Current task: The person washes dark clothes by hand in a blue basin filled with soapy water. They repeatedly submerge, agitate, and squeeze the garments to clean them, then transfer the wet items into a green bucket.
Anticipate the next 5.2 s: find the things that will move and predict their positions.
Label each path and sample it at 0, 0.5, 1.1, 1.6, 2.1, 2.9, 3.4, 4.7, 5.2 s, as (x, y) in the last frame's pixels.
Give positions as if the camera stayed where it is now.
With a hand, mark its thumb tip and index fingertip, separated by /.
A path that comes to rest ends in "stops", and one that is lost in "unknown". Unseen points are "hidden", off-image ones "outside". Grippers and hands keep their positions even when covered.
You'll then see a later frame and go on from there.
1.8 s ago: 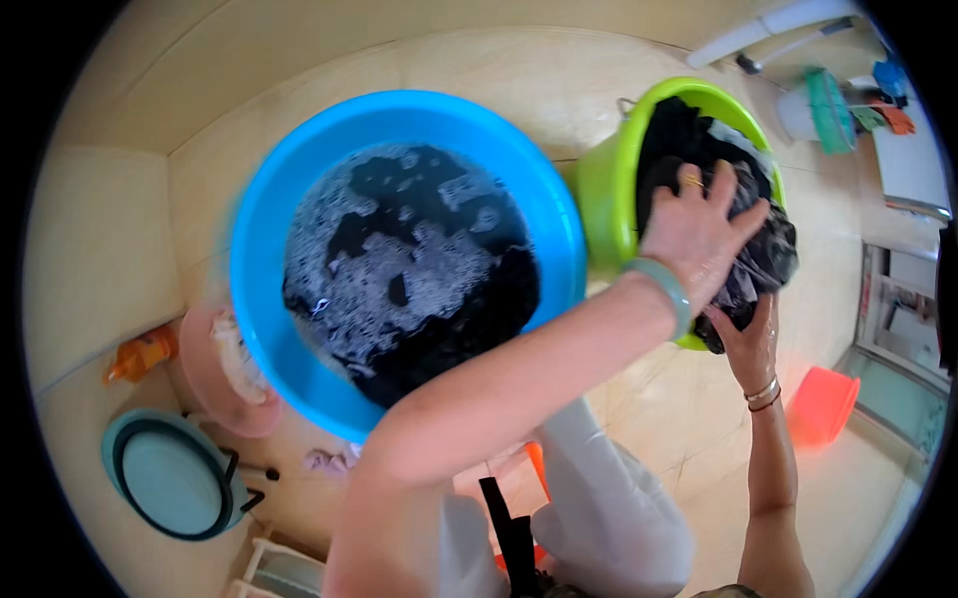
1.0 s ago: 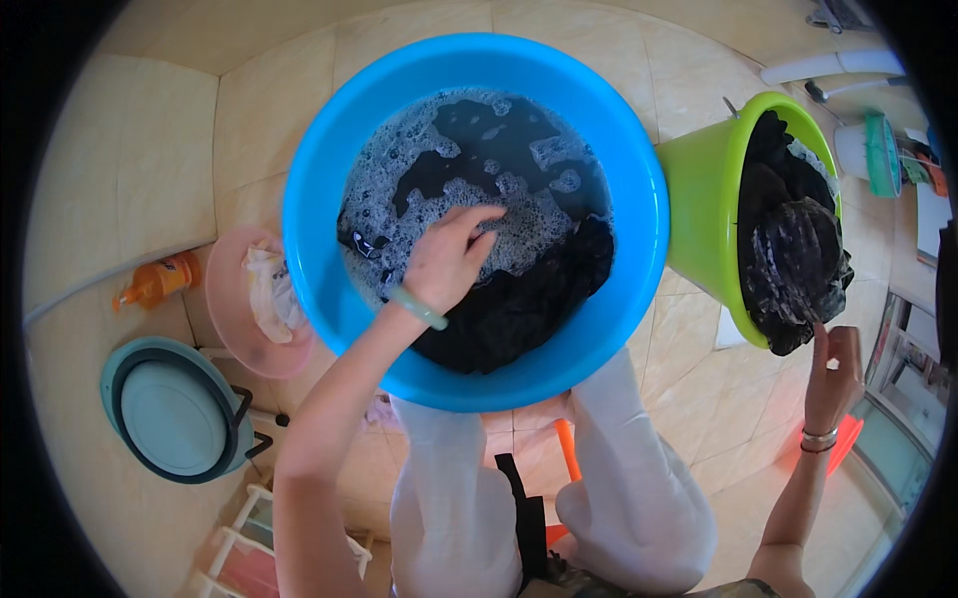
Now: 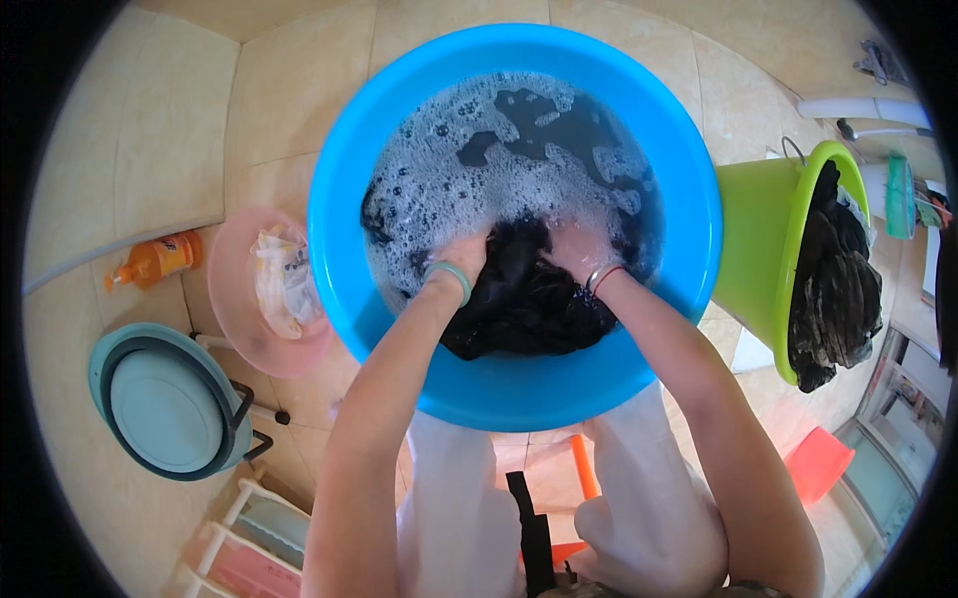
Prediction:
black garment: (521, 292) (544, 277) (540, 283) (541, 288) (539, 289) (543, 291) (544, 289) (551, 283) (547, 278)
left hand: (475, 241)/(484, 220) (518, 287)/(489, 215) (506, 303)/(499, 256) (526, 279)/(504, 228) (525, 275)/(505, 220) (524, 273)/(507, 218) (521, 277)/(503, 227) (527, 282)/(504, 235) (529, 296)/(493, 212)
right hand: (541, 255)/(548, 217) (565, 207)/(566, 203) (567, 222)/(572, 200) (562, 218)/(563, 195) (561, 221)/(563, 196) (557, 206)/(565, 189) (556, 206)/(565, 192) (575, 181)/(581, 186) (587, 243)/(601, 263)

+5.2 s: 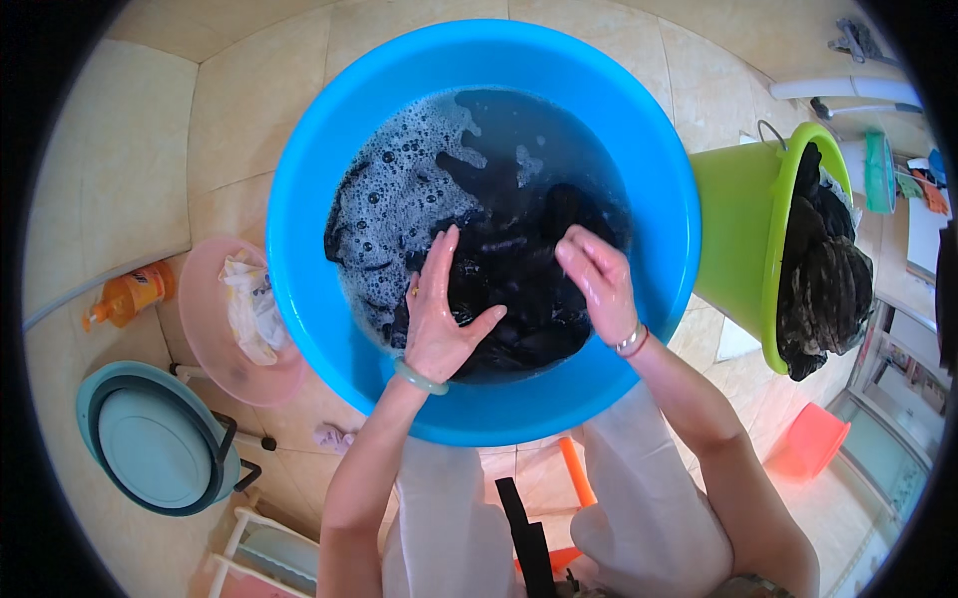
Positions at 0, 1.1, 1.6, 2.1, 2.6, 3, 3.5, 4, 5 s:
black garment: (516, 292) (501, 307) (501, 269) (504, 297) (527, 263) (506, 315) (495, 272) (509, 267) (495, 280)
left hand: (501, 311)/(456, 229) (541, 424)/(533, 411) (414, 210)/(404, 197) (450, 204)/(430, 198) (436, 218)/(468, 216) (450, 246)/(482, 245) (411, 216)/(426, 208) (429, 224)/(447, 203) (436, 218)/(433, 205)
right hand: (554, 253)/(572, 271) (558, 259)/(554, 275) (568, 172)/(588, 138) (484, 192)/(506, 177) (408, 333)/(428, 333) (475, 229)/(492, 244) (511, 195)/(528, 155) (440, 360)/(453, 344) (496, 199)/(508, 190)

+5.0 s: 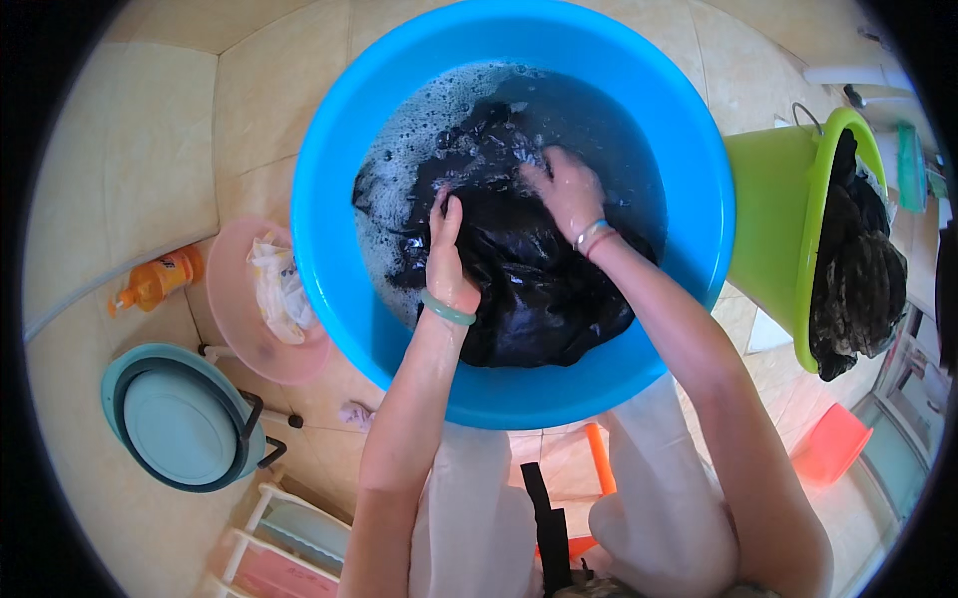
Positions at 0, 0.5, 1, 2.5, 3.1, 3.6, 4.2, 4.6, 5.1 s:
black garment: (521, 262) (560, 253) (525, 290) (521, 300) (509, 278) (533, 238) (515, 244) (508, 244) (500, 297)
left hand: (459, 199)/(456, 185) (472, 225)/(476, 224) (481, 237)/(508, 226) (482, 231)/(503, 221) (458, 196)/(470, 181) (457, 224)/(487, 220) (485, 274)/(463, 220) (532, 320)/(521, 315) (478, 446)/(451, 417)
right hand: (522, 178)/(535, 168) (439, 256)/(451, 255) (487, 200)/(506, 214) (483, 204)/(497, 211) (497, 229)/(510, 202) (433, 264)/(456, 267) (576, 243)/(580, 243) (599, 276)/(585, 262) (590, 303)/(579, 280)

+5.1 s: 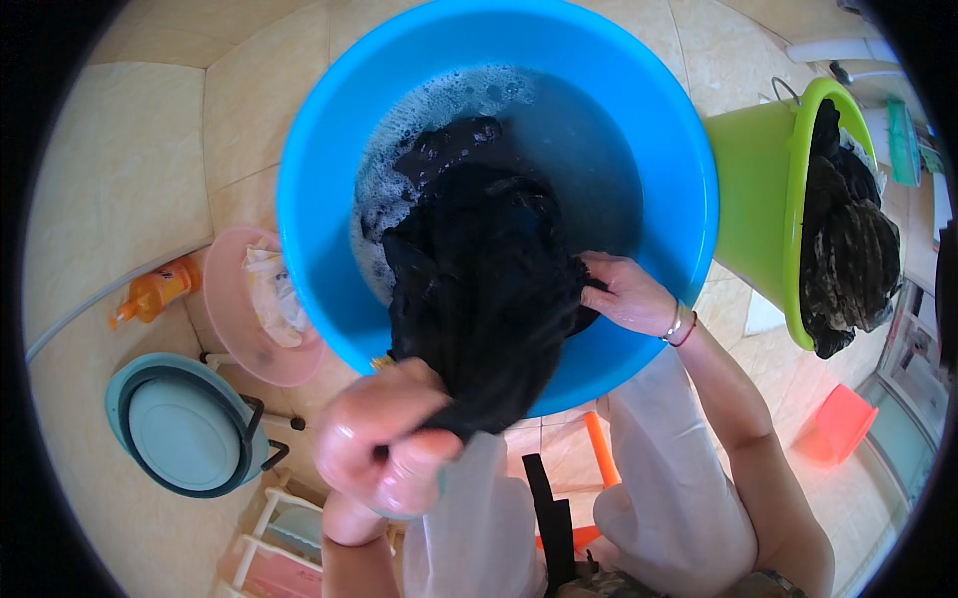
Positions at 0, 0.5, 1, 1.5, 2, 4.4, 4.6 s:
black garment: (482, 284) (512, 254) (502, 316) (512, 215) (507, 238) (524, 262) (521, 232)
left hand: (451, 422)/(427, 395) (491, 330)/(442, 217) (487, 419)/(426, 335) (400, 203)/(378, 162) (491, 199)/(452, 146) (475, 212)/(499, 202) (452, 230)/(486, 215)
right hand: (578, 290)/(566, 268) (610, 332)/(595, 252) (544, 291)/(539, 229) (638, 162)/(640, 131) (529, 163)/(536, 131) (484, 177)/(497, 188) (447, 278)/(469, 282)

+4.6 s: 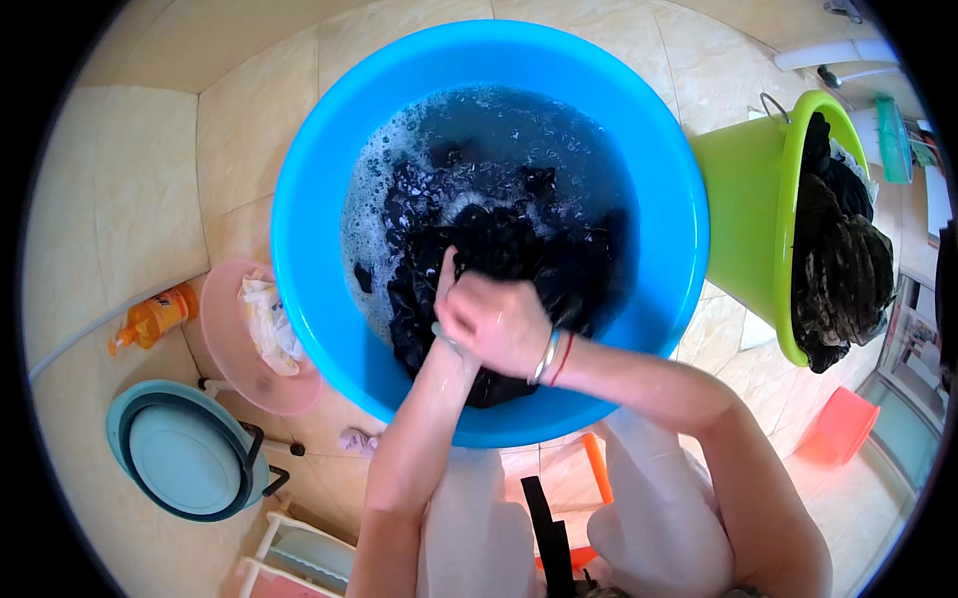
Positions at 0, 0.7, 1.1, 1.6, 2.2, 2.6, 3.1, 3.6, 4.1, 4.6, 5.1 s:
black garment: (516, 262) (503, 297) (500, 255) (500, 315) (501, 292) (502, 295) (499, 293) (501, 294) (498, 300) (494, 306) (497, 297)
left hand: (448, 259)/(482, 244) (466, 250)/(493, 238) (447, 263)/(478, 245) (452, 268)/(473, 251) (467, 251)/(492, 241) (466, 258)/(489, 250) (468, 257)/(491, 246) (466, 262)/(490, 257) (466, 263)/(493, 251) (468, 266)/(491, 246) (443, 281)/(474, 265)
right hand: (444, 308)/(465, 312) (477, 222)/(488, 228) (445, 295)/(461, 299) (451, 262)/(463, 267) (479, 206)/(492, 219) (479, 201)/(491, 212) (480, 203)/(493, 215) (482, 207)/(497, 217) (474, 226)/(489, 238) (465, 238)/(480, 246) (450, 287)/(460, 290)

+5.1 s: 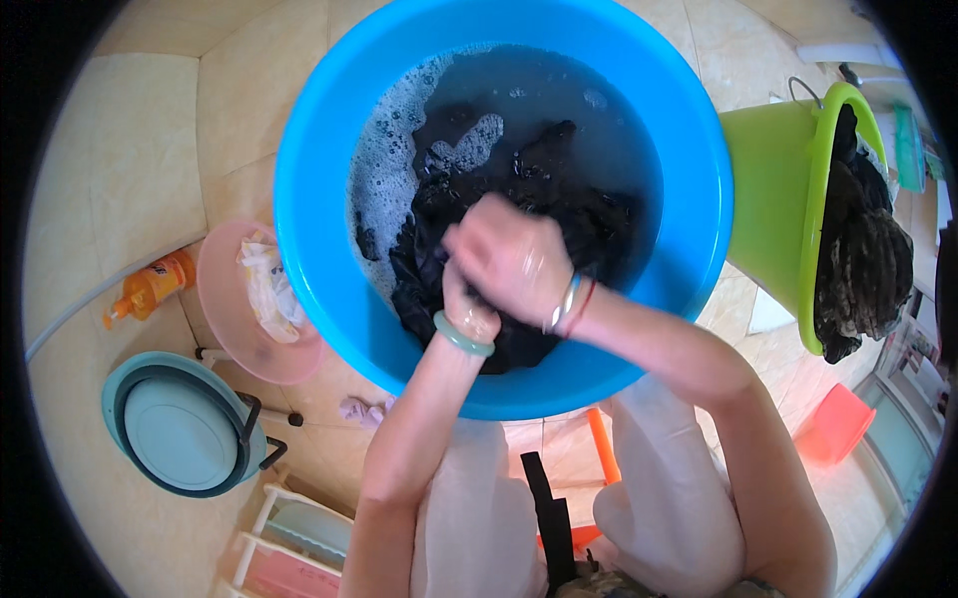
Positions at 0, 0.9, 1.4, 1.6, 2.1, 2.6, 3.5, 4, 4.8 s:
black garment: (512, 262) (518, 250) (413, 334) (470, 261) (534, 210) (512, 236) (529, 216) (526, 241) (530, 248)
left hand: (454, 243)/(487, 227) (473, 320)/(496, 251) (317, 393)/(246, 332) (300, 274)/(306, 220) (508, 178)/(452, 126) (451, 151)/(465, 139) (461, 213)/(492, 206) (466, 196)/(455, 162) (487, 209)/(514, 209)
right hand: (462, 249)/(473, 252) (526, 340)/(486, 317) (560, 296)/(543, 257) (618, 283)/(603, 208) (571, 127)/(613, 107) (502, 199)/(514, 184) (453, 271)/(473, 271) (530, 178)/(524, 155) (500, 161)/(510, 174)

